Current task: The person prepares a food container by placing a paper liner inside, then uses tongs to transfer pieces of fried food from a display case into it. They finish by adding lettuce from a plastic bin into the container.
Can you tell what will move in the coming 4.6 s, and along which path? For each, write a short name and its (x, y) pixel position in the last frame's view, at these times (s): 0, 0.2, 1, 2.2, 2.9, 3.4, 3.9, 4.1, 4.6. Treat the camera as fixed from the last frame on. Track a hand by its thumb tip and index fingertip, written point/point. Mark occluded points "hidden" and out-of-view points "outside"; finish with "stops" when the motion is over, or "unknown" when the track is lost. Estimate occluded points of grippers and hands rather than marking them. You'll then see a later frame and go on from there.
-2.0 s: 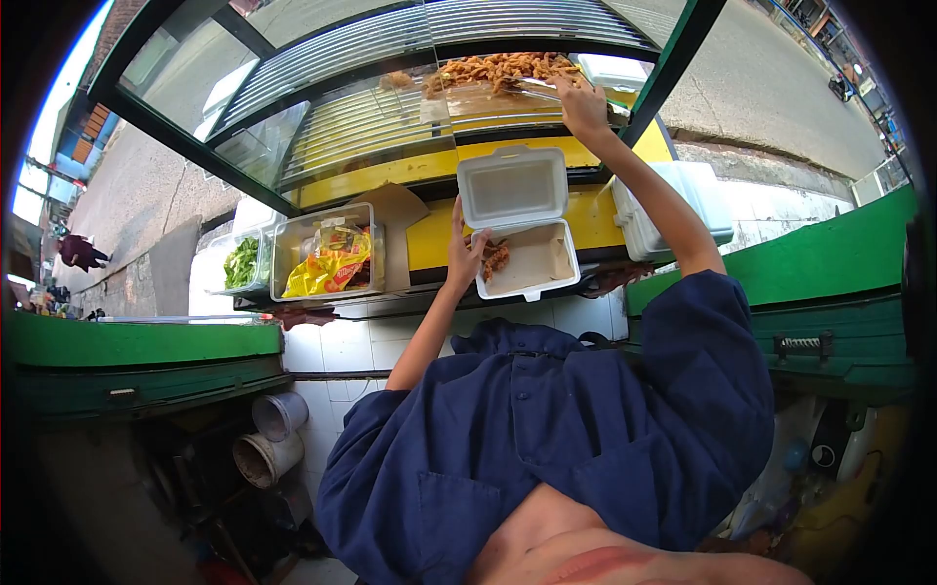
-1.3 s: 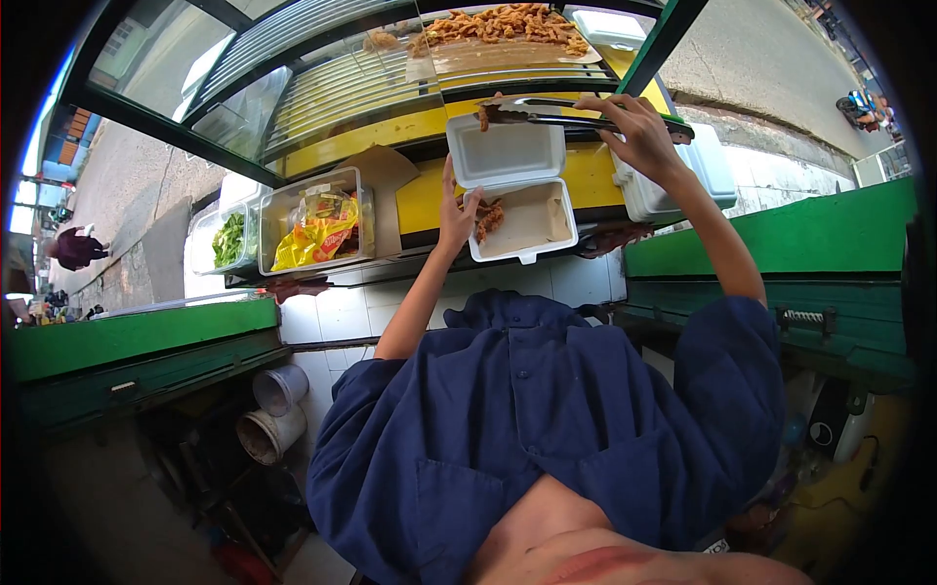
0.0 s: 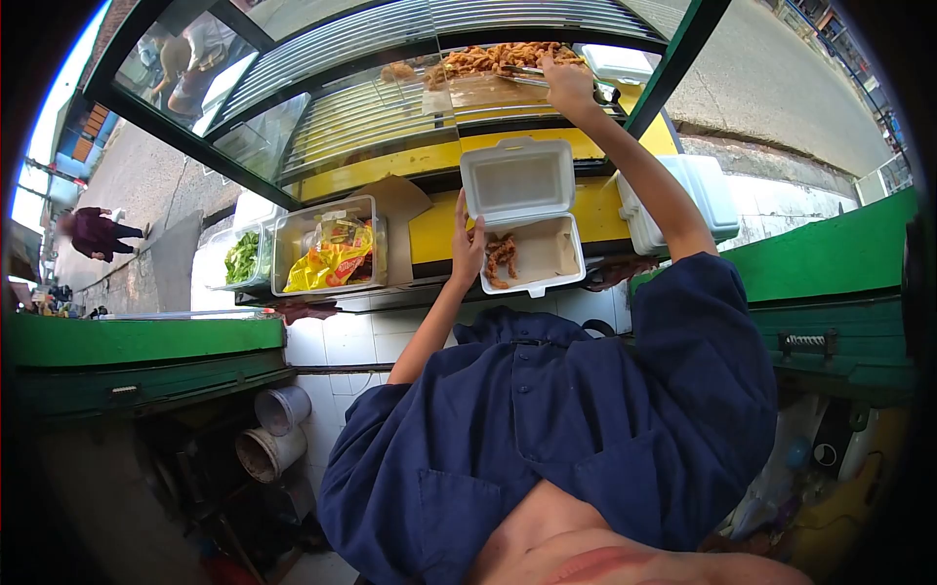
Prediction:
white foam clamshell container: (524, 218) (524, 217) (524, 219) (508, 230) stops
metal tongs with green grips: (559, 85) (562, 84) (596, 212) (586, 97) (584, 90) (591, 105) (592, 164) (591, 223) (595, 205)
fried food piece: (502, 69) (505, 68) (502, 242) hidden hidden hidden hidden hidden hidden
fried food piece: hidden hidden hidden hidden hidden (508, 73) (480, 167) (492, 255) (489, 256)
left hand: (481, 218)/(461, 190) (481, 219)/(462, 191) (477, 217)/(461, 189) (467, 233)/(446, 207) (467, 234)/(447, 208) (472, 231)/(451, 205) stops
right hand: (555, 87)/(544, 66) (560, 87)/(549, 67) (619, 220)/(591, 195) (580, 103)/(568, 69) (579, 93)/(568, 70) (586, 111)/(576, 88) (618, 181)/(608, 156) (613, 236)/(594, 218) (613, 215)/(599, 199)

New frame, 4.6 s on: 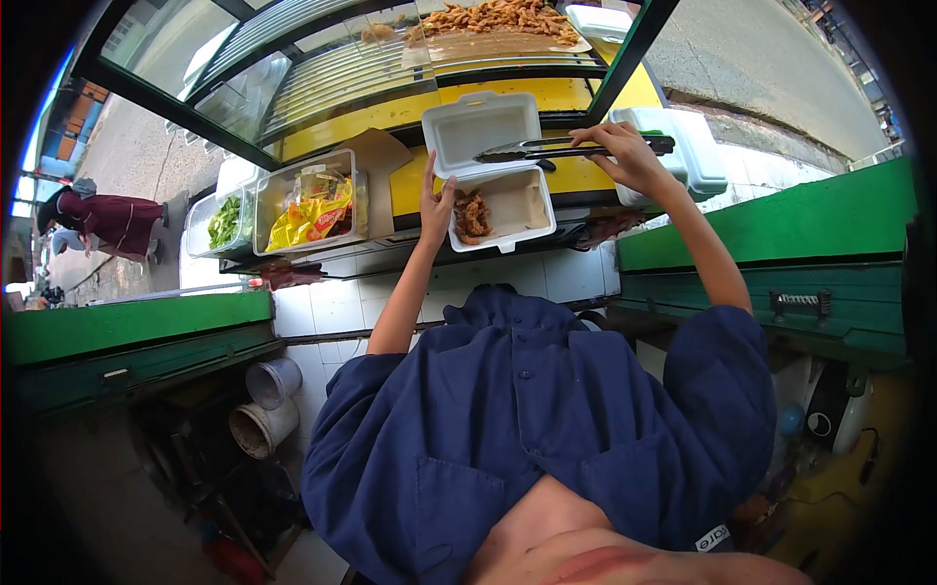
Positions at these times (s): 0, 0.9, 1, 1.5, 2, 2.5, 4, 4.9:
white foam clamshell container: (490, 171) (258, 359) (240, 375) (198, 355) (161, 286) (164, 232) (175, 249) (174, 243)
metal tongs with green grips: (575, 148) (287, 191) (234, 224) (197, 225) (200, 205) (206, 205) (212, 210) (193, 211)
bunch of lettuce leaves: hidden hidden hidden hidden (191, 238) (185, 221) (202, 265) (205, 257)
left hand: (453, 178)/(433, 151) (251, 391)/(226, 393) (237, 408)/(214, 414) (192, 378)/(176, 381) (152, 305)/(138, 303) (151, 244)/(141, 235) (160, 261)/(152, 250) (160, 254)/(151, 245)
right hand: (595, 158)/(579, 141) (325, 214)/(303, 181) (264, 232)/(238, 207) (203, 227)/(185, 218) (204, 206)/(197, 201) (210, 214)/(205, 198) (214, 218)/(211, 203) (198, 219)/(189, 204)

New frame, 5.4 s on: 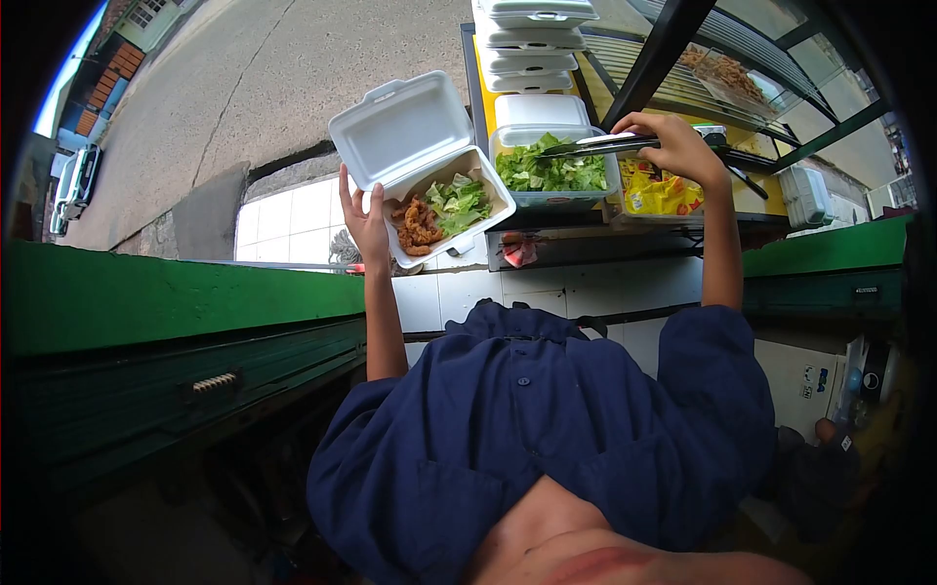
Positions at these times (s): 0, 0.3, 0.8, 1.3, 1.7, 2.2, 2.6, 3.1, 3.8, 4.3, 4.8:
metal tongs with green grips: (630, 142) (613, 142) (588, 154) (658, 147) (640, 142) (649, 157) (648, 146) (597, 174) (627, 154) (627, 150) (583, 172)
bunch of lettuce leaves: (545, 149) (494, 151) (454, 187) (449, 187) (453, 187) (453, 189) (455, 190) hidden hidden hidden hidden
bunch of lettuce leaves: hidden hidden hidden hidden hidden hidden (555, 141) (481, 191) (469, 200) (471, 200) hidden
bunch of lettuce leaves: hidden hidden hidden hidden hidden hidden hidden hidden (542, 151) (515, 145) (476, 201)
right hand: (645, 151)/(620, 132) (647, 159)/(619, 128) (622, 169)/(592, 135) (670, 150)/(645, 124) (654, 155)/(630, 130) (660, 169)/(638, 141) (661, 160)/(641, 133) (618, 191)/(594, 167) (634, 170)/(620, 140) (644, 170)/(632, 142) (611, 187)/(589, 172)

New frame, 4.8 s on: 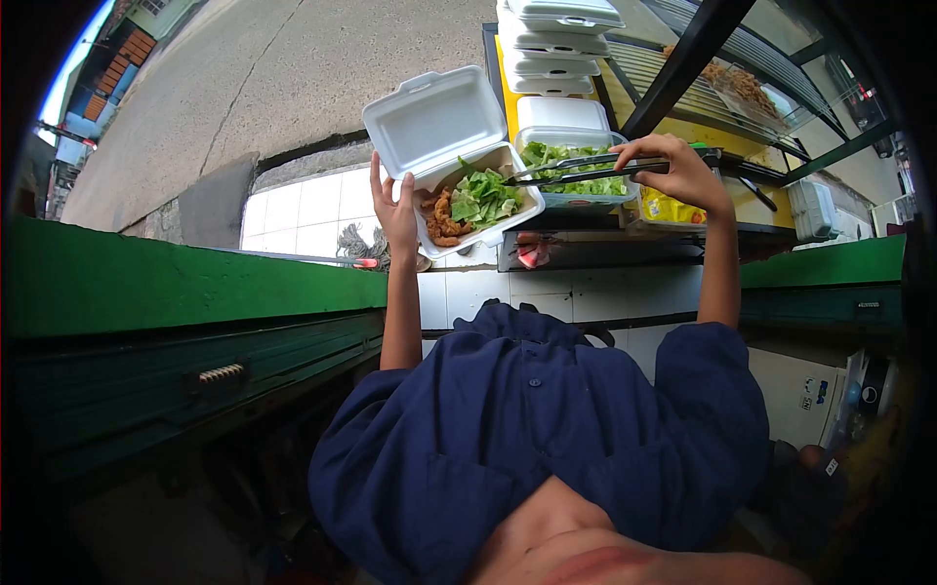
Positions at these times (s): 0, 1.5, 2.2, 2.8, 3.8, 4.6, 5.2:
white foam clamshell container: (454, 162) (734, 279) (763, 250) (760, 214) (767, 211) (783, 200) (783, 212)
metal tongs with green grips: (612, 165) (796, 336) (799, 202) (761, 153) stops
bunch of lettuce leaves: (485, 200) (720, 315) (759, 279) (765, 244) (774, 239) (787, 230) (789, 240)
sliding glass door panel: hidden (705, 64) (705, 64) (705, 64) (711, 56) (788, 93) (798, 117)
left hand: (412, 175)/(377, 154) (716, 255)/(721, 227) (749, 236)/(748, 222) (746, 210)/(742, 197) (754, 214)/(750, 202) (772, 198)/(767, 187) (772, 216)/(768, 204)
right hand: (640, 180)/(619, 164) (778, 348)/(789, 344) (797, 222)/(797, 213) (763, 157)/(754, 145) (782, 122)/(780, 116) (821, 148)/(823, 145) (833, 158)/(835, 154)

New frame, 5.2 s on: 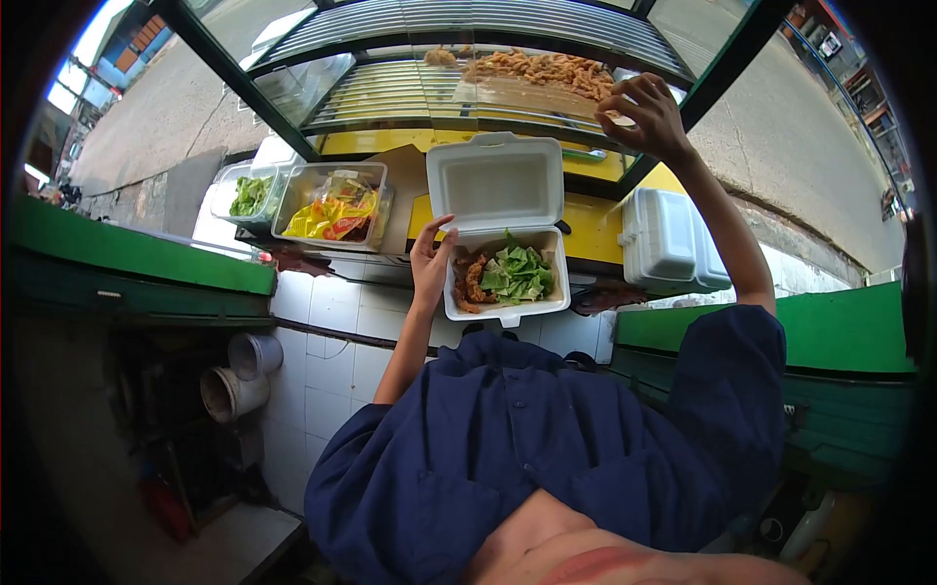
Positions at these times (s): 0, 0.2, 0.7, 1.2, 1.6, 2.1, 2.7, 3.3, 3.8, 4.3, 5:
white foam clamshell container: (501, 230) (427, 256) (251, 276) (241, 266) (239, 258) (243, 246) (243, 242) (246, 247) (388, 247) (475, 232) (482, 244)
bunch of lettuce leaves: (517, 273) (459, 294) (286, 291) (270, 283) (268, 276) (270, 267) (267, 264) (285, 269) (413, 286) (490, 248) hidden
sliding glass door panel: (571, 80) (556, 54) stops
yellow plastic sachet bag: (331, 214) (331, 214) (331, 214) (306, 205) (305, 204) (317, 202) (308, 218) stops
yellow sauce sachet: hidden hidden hidden (348, 214) (348, 214) (348, 214) (285, 194) (280, 284) (399, 296) (472, 245) hidden
left hand: (455, 234)/(451, 217) (385, 275)/(378, 262) (230, 310)/(224, 305) (220, 296)/(216, 290) (216, 285)/(212, 279) (219, 271)/(215, 263) (220, 264)/(216, 256) (233, 262)/(210, 253) (352, 251)/(326, 221) (410, 224)/(414, 200) (456, 247)/(427, 224)
right hand: (600, 117)/(608, 108) (533, 145)/(535, 136) (326, 212)/(285, 193) (313, 192)/(311, 193) (326, 205)/(312, 208) (353, 215)/(340, 217) (281, 195)/(280, 186) (223, 228)/(206, 206) (370, 158)/(367, 144) (485, 203)/(478, 190) (488, 297)/(484, 280)

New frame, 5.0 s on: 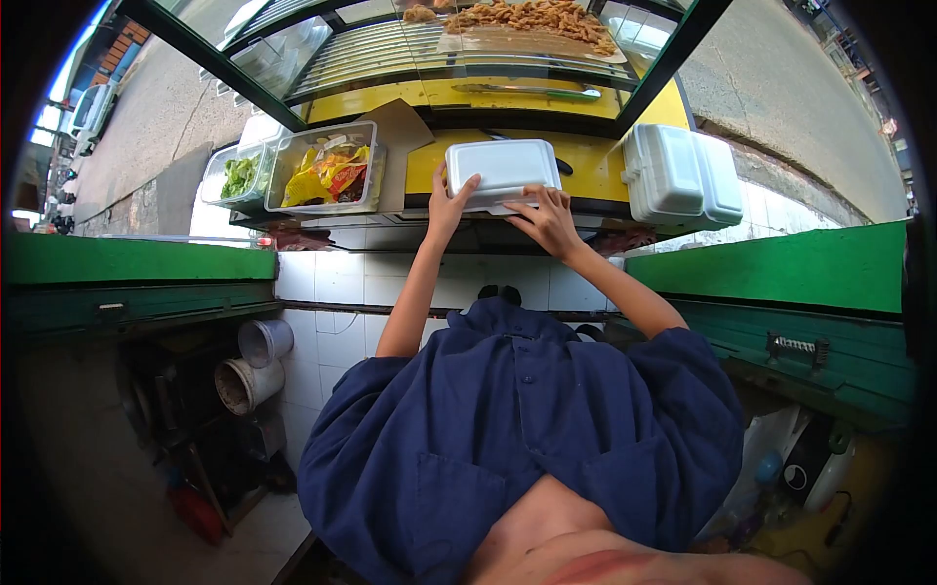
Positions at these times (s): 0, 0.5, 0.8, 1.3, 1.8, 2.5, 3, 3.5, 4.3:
white foam clamshell container: (502, 174) (500, 177) (499, 175) (497, 168) (620, 177) (759, 97) (687, 19) (662, 19) (694, 22)
left hand: (478, 178)/(444, 163) (476, 181)/(444, 168) (476, 182)/(441, 169) (497, 195)/(459, 151) (580, 210)/(564, 151) (744, 118)/(706, 57) (684, 29)/(646, 3) (663, 22)/outside (717, 63)/(696, 37)
right hand: (513, 223)/(509, 206) (515, 218)/(512, 209) (514, 217)/(511, 214) (529, 167)/(538, 147) (650, 204)/(657, 188) (773, 124)/(772, 112) (704, 31)/(704, 22) (675, 25)/(673, 19) (703, 62)/(699, 48)

